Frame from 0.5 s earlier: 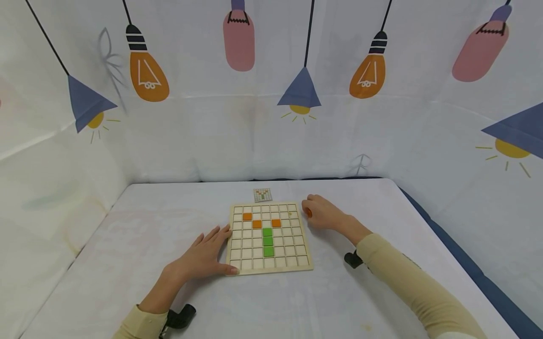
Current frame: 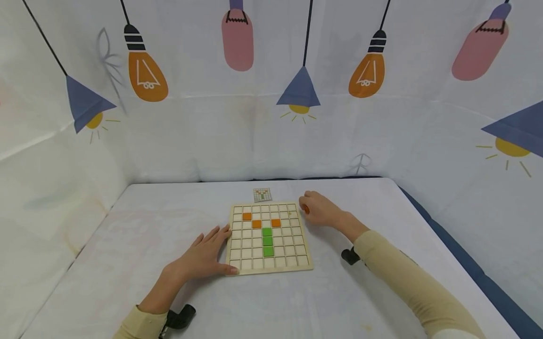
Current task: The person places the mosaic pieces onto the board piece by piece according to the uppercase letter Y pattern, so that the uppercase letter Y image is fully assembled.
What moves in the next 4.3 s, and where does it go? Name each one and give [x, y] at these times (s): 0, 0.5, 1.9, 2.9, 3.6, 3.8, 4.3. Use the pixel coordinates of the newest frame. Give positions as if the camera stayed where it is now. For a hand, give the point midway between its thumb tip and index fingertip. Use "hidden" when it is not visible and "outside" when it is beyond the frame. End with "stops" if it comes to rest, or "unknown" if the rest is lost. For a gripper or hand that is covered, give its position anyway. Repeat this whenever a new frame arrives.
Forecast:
small orange square mosaic tile: [305, 208] [301, 206] [287, 209] [283, 213] [283, 214] [283, 215] hidden
right hand: [307, 213] [301, 211] [288, 218] [283, 220] stops

